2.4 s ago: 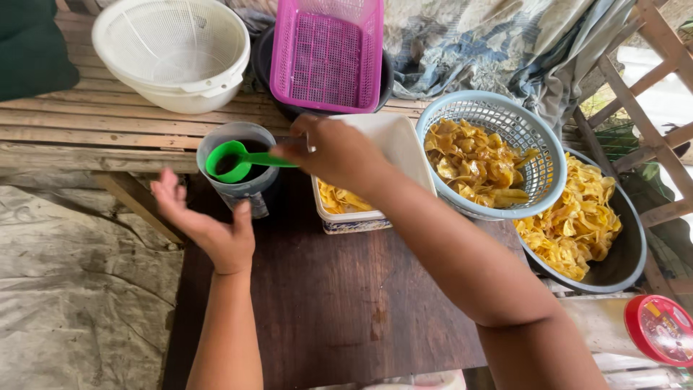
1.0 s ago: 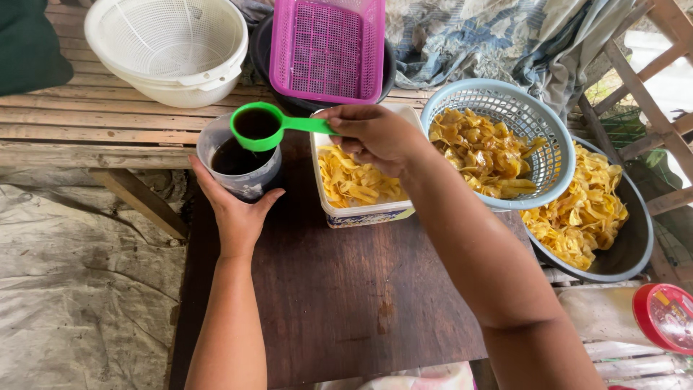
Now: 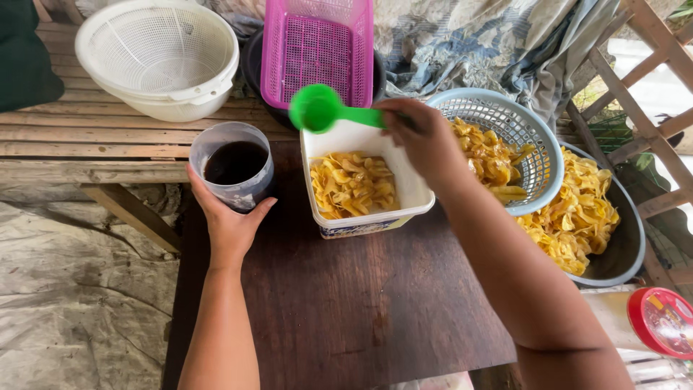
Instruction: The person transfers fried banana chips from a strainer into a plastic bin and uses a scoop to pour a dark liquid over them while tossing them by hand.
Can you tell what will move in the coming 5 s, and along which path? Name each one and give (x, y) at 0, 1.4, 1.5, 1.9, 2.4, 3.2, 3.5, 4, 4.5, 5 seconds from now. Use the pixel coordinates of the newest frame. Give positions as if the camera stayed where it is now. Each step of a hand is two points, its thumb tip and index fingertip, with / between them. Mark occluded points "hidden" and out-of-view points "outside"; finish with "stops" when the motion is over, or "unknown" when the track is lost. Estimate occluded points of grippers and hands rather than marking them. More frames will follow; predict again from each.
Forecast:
green plastic scoop: (334, 110) (293, 124) (321, 118) (387, 160) (312, 113) (244, 156) stops
square white plastic tub of banana chips: (363, 178) (363, 178) (363, 178) (363, 178) (363, 178) (355, 175) (358, 157) (358, 169) (357, 169) (358, 155)
left hand: (274, 199)/(187, 164) (198, 203)/(166, 175) (196, 201)/(164, 175) (201, 199)/(167, 176) (277, 199)/(187, 172) (286, 196)/(276, 187) (308, 193)/(304, 171) (307, 192)/(306, 173) (306, 195)/(305, 177) (303, 197)/(298, 175)
right hand: (383, 118)/(373, 110) (347, 121)/(336, 123) (373, 118)/(362, 121) (416, 165)/(407, 153) (363, 113)/(354, 102) (401, 178)/(417, 151) (416, 173)/(430, 136) (418, 185)/(424, 151) stops

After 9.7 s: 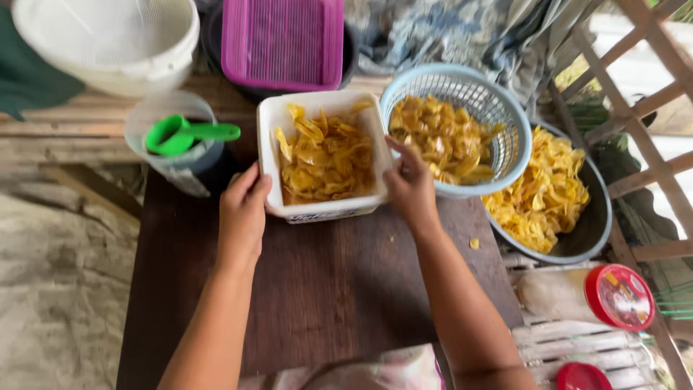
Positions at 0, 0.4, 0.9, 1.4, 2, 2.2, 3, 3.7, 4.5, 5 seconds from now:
square white plastic tub of banana chips: (323, 156) (325, 137) (319, 131) (319, 138) (325, 150) (325, 155) (318, 138) (322, 139) (327, 143) (326, 145)
left hand: (269, 180)/(266, 160) (270, 179)/(262, 156) (263, 170)/(258, 148) (262, 170)/(258, 148) (265, 177)/(262, 158) (265, 177)/(261, 157) (261, 180)/(252, 156) (264, 175)/(257, 150) (267, 186)/(259, 159) (263, 186)/(256, 160)

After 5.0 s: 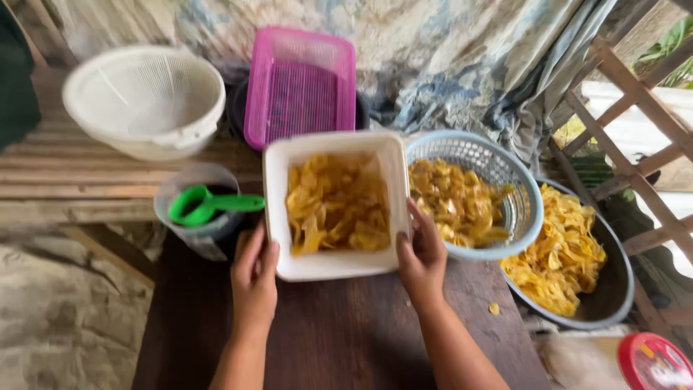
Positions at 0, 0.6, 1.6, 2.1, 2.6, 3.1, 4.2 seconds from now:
square white plastic tub of banana chips: (337, 206) (333, 215) (330, 219) (328, 221) (325, 219) (326, 212) (331, 219)

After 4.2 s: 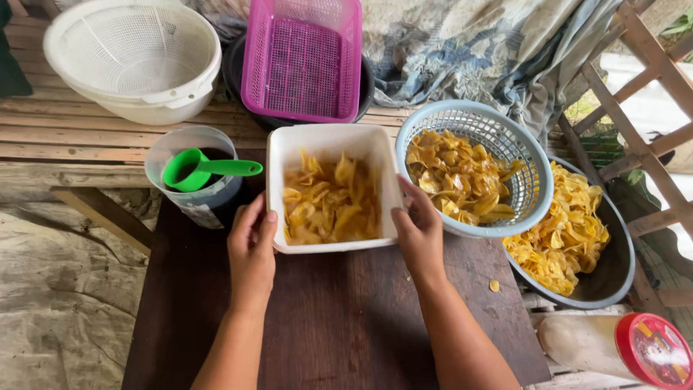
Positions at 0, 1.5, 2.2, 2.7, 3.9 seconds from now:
square white plastic tub of banana chips: (334, 188) (329, 183) (336, 165) (336, 168) (332, 189)

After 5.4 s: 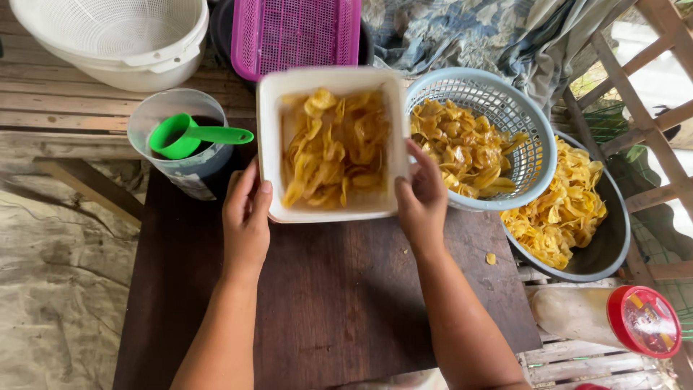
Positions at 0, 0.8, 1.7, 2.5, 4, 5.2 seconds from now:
square white plastic tub of banana chips: (332, 145) (328, 146) (331, 145) (329, 137) (326, 147) (328, 129)
left hand: (269, 185)/(267, 161) (269, 183)/(263, 156) (267, 182)/(263, 158) (265, 178)/(259, 152) (264, 174)/(261, 154) (263, 172)/(261, 150)
right hand: (400, 183)/(409, 145) (399, 181)/(407, 144) (397, 180)/(407, 143) (393, 170)/(403, 135) stops

